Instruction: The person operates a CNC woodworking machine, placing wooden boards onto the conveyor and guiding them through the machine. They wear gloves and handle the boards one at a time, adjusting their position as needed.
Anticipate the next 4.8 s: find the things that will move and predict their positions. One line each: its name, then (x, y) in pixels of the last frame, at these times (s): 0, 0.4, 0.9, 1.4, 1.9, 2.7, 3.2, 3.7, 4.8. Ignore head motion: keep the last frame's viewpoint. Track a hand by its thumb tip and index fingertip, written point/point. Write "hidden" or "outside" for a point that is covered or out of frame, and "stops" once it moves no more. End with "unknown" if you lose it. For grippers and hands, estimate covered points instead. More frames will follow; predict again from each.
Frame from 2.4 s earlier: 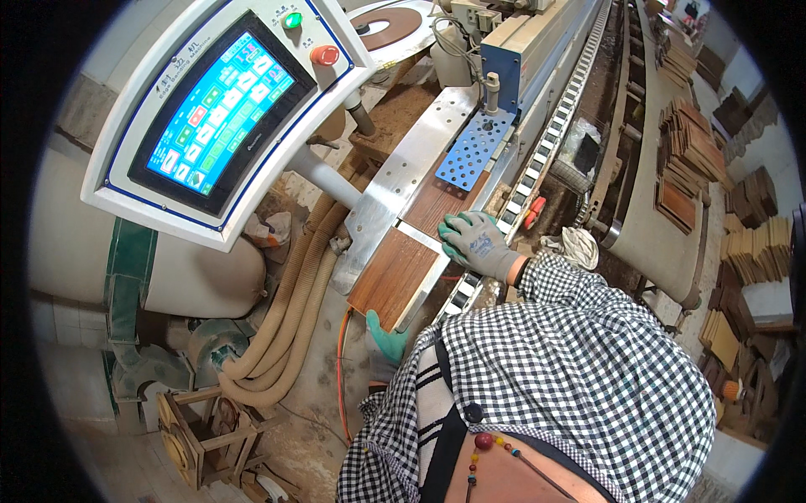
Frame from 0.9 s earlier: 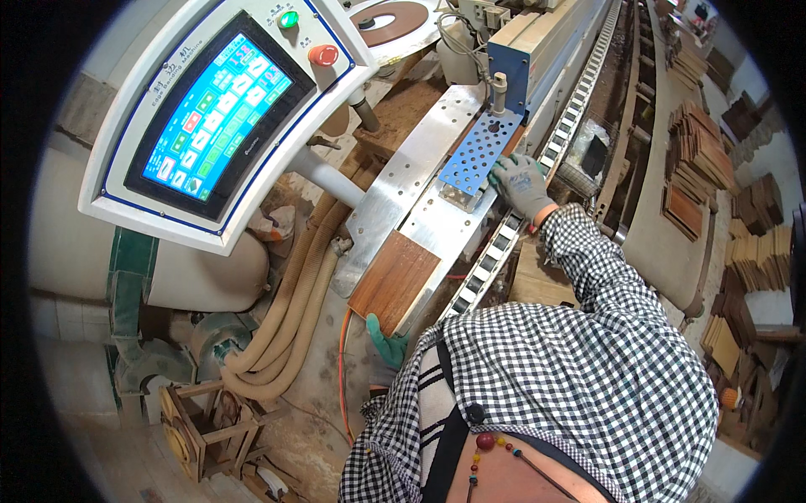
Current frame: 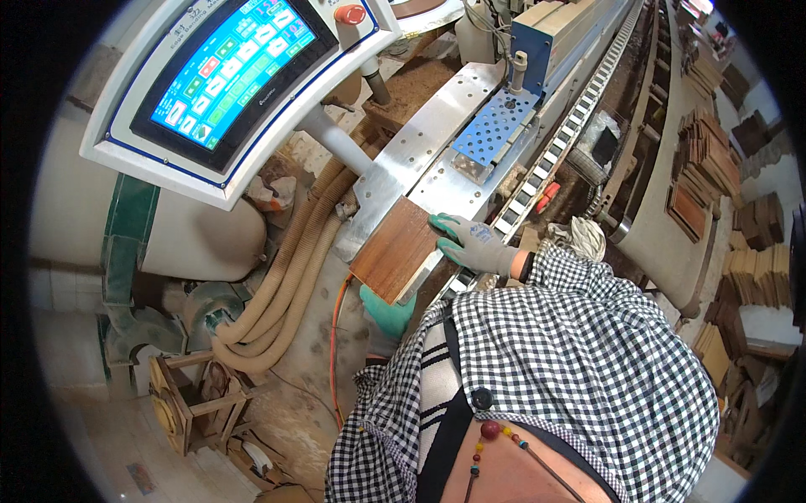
brown wooden board: (395, 248) (426, 228) (458, 177) (458, 172) (459, 174) (472, 162) (529, 119) hidden hidden
brown wooden board: hidden (383, 276) (402, 250) (403, 248) (403, 249) (403, 251) (401, 249) (403, 246) (459, 171)
left hand: (373, 282)/(391, 268) (385, 281)/(388, 269) (389, 287)/(385, 278) (403, 282)/(396, 274) (399, 285)/(393, 278) (397, 289)/(391, 283) (398, 291)/(392, 284) (401, 290)/(382, 281) (423, 270)/(402, 248)
right hand: (442, 245)/(437, 219) (468, 206)/(459, 194) (501, 165)/(498, 148) (462, 216)/(465, 198) (464, 219)/(463, 200) (483, 196)/(480, 179) (512, 141)/(517, 132) (431, 280)/(412, 258) (465, 235)/(454, 209)

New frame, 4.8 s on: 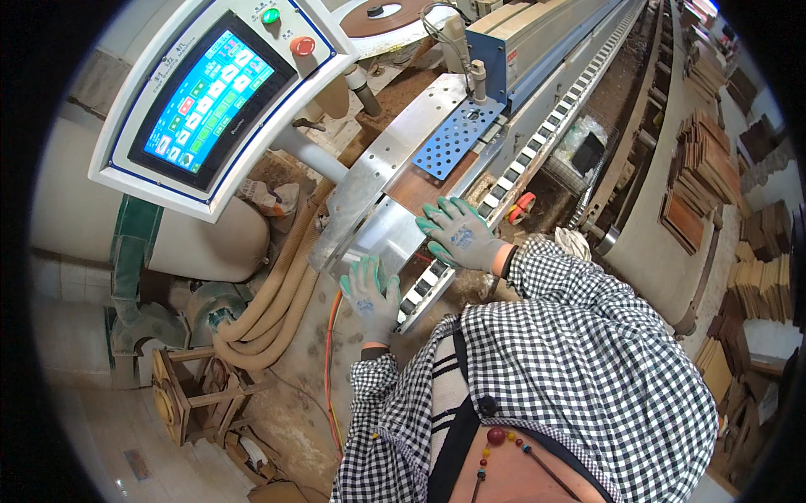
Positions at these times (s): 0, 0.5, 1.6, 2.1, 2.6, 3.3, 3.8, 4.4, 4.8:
brown wooden board: (428, 184) (427, 183) (430, 183) (435, 177) (496, 129) hidden hidden hidden hidden
small stack of brown boards: (681, 221) (681, 221) (681, 221) (681, 221) (681, 221) (681, 221) (664, 222) (650, 251) (595, 225)
left hand: (393, 279)/(374, 258) (393, 280)/(373, 258) (401, 279)/(380, 260) (400, 280)/(380, 261) (391, 281)/(372, 261) (607, 222)/(606, 219) (646, 225)/(630, 222) (627, 243)/(619, 251) (548, 236)/(546, 225)
right hand: (433, 247)/(424, 221) (433, 248)/(424, 220) (433, 251)/(433, 216) (439, 244)/(442, 204) (476, 185)/(478, 151) (684, 258)/(685, 257) (671, 239)/(668, 242) (658, 269)/(653, 267) (615, 236)/(604, 224)

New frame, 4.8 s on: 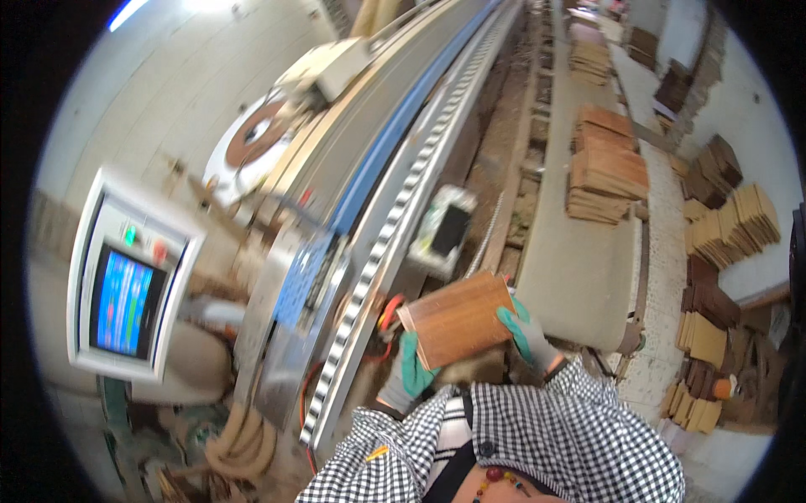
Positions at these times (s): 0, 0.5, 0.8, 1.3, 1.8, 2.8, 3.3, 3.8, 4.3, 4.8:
small stack of brown boards: (458, 319) (304, 411) (282, 410) (269, 406) (275, 403) (283, 397) (276, 407) (272, 403) (282, 398) (283, 400)
brown wooden board: hidden hidden (339, 323) (306, 323) (313, 316) hidden hidden hidden hidden hidden
brown wooden board: hidden hidden hidden hidden hidden hidden (304, 357) (317, 312) (305, 324) (307, 322)
left hand: (419, 341)/(427, 323) (315, 437)/(305, 424) (292, 436)/(284, 418) (270, 425)/(278, 408) (265, 423)/(279, 409) (270, 424)/(269, 414) (274, 422)/(273, 411) (265, 419)/(275, 401) (270, 425)/(274, 411) (271, 424)/(274, 412)
right hand: (500, 311)/(493, 297) (333, 369)/(341, 360) (354, 296)/(358, 292) (336, 337)/(325, 318) (333, 347)/(325, 336) (298, 370)/(307, 353) (331, 330)/(328, 322) (342, 295)/(340, 277) (319, 357)/(320, 345) (320, 355)/(323, 344)

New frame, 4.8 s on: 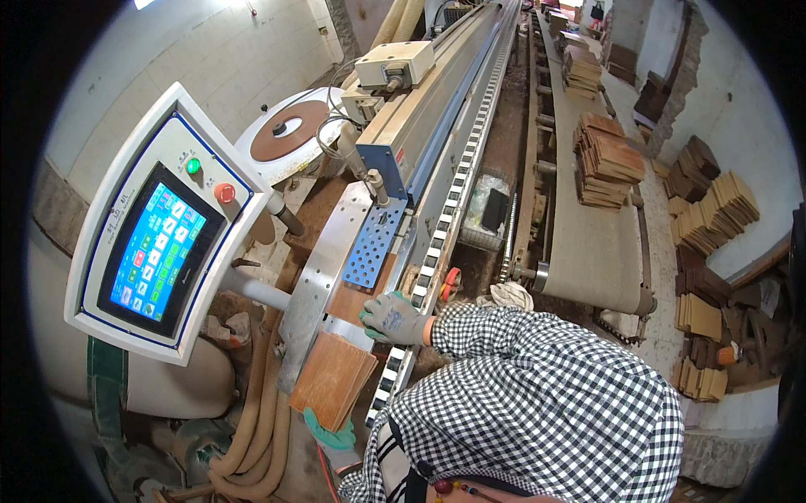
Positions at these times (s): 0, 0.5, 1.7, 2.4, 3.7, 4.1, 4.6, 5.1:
brown wooden board: hidden hidden (337, 363) (362, 293) (358, 298) (357, 300) (399, 242) (407, 222)
left hand: (311, 413)/(309, 403) (310, 412)/(317, 398) (315, 407)/(323, 391) (306, 405)/(316, 388) (340, 410)/(313, 402) (339, 414)/(307, 406) (315, 413)/(315, 401) (341, 404)/(313, 397)
right hand: (371, 330)/(374, 319) (378, 322)/(376, 311) (369, 342)/(361, 322) (397, 271)/(389, 254) (369, 333)/(370, 317) (368, 332)/(368, 317) (385, 292)/(388, 279) (393, 257)/(396, 249)

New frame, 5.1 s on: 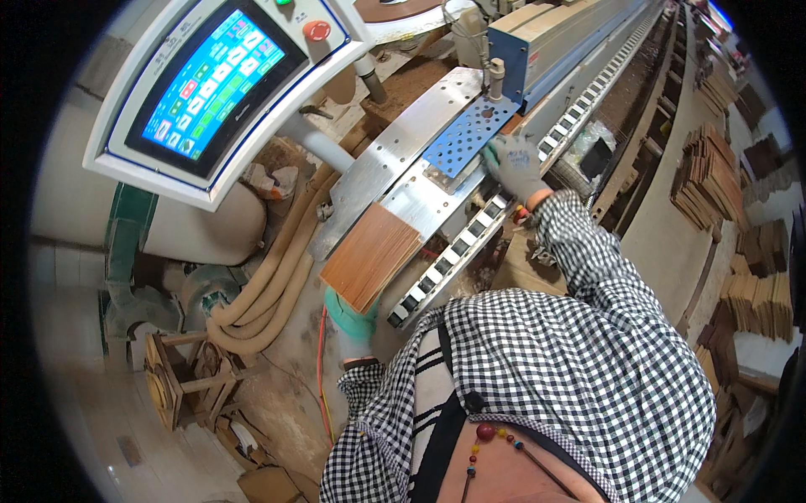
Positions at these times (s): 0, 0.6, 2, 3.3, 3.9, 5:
brown wooden board: hidden (407, 217) (429, 182) (450, 168) (514, 124) hidden
left hand: (372, 289)/(345, 272) (338, 282)/(351, 266) (348, 286)/(353, 274) (343, 288)/(355, 279) (346, 289)/(347, 276) (337, 283)/(351, 269)
right hand: (483, 156)/(488, 149) (455, 191)/(447, 183) (430, 225)/(431, 210) (451, 204)/(452, 189) (496, 147)/(499, 138) (482, 163)/(478, 150)

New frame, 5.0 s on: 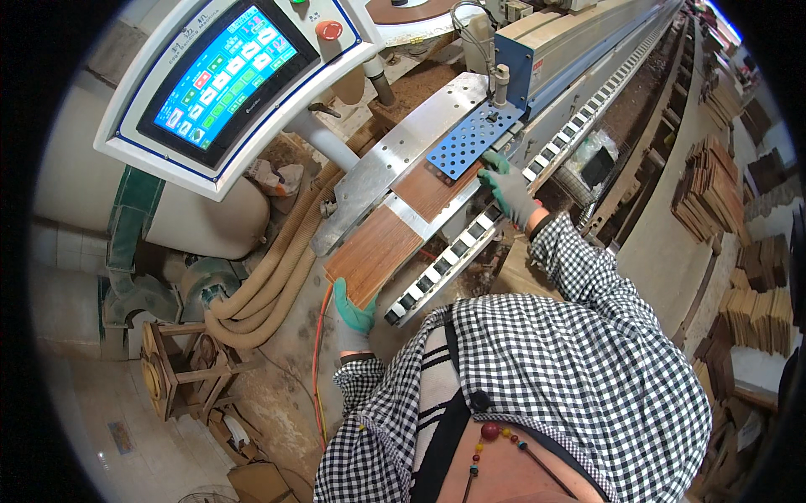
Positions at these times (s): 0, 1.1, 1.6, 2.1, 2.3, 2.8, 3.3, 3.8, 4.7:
brown wooden board: (435, 185) (433, 185) (432, 184) (453, 171) (496, 149) (513, 134) hidden hidden hidden
brown wooden board: hidden hidden hidden hidden hidden hidden (413, 206) (429, 186) hidden
right hand: (486, 167)/(482, 154) (430, 226)/(433, 210) (434, 223)/(432, 209) (452, 205)/(451, 194) (470, 191)/(471, 182) (483, 175)/(489, 167) (428, 251)/(419, 220) (445, 220)/(440, 193) unknown

